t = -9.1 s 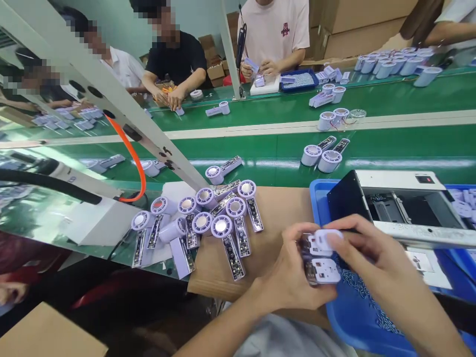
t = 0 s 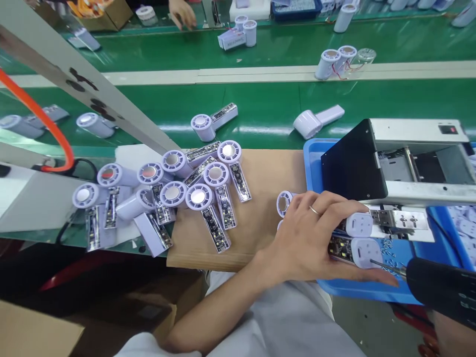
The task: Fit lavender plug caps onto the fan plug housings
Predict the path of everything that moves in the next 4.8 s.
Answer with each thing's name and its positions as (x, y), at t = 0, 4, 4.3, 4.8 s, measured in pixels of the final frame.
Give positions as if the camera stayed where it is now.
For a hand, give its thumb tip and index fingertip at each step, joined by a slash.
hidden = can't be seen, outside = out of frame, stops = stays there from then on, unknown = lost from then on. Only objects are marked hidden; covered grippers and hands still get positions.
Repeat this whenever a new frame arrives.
lavender handheld fan housing: (338, 224) (347, 84) stops
lavender handheld fan housing: (344, 249) (360, 99) stops
lavender handheld fan housing: (213, 121) (272, 154) (309, 208) (296, 211)
lavender handheld fan housing: (317, 121) (279, 176) (306, 232) (309, 235)
lavender plug cap: hidden hidden (370, 227) (313, 209)
left hand: (402, 295)/(363, 216) (306, 179)/(297, 137) (336, 245)/(324, 198) (324, 243)/(314, 204)

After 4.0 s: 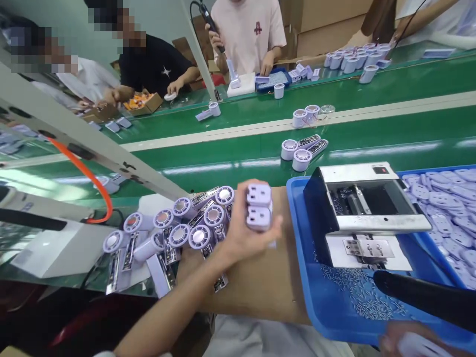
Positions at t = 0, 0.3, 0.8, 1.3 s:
lavender handheld fan housing: (258, 195) (288, 243) (279, 246) (282, 246)
lavender handheld fan housing: (258, 217) (283, 266) (288, 268) (291, 271)
lavender plug cap: hidden (323, 260) (287, 244) (293, 247)
left hand: (279, 218)/(264, 189) (312, 278)/(292, 235) (309, 277)/(281, 240) (333, 297)/(289, 247)

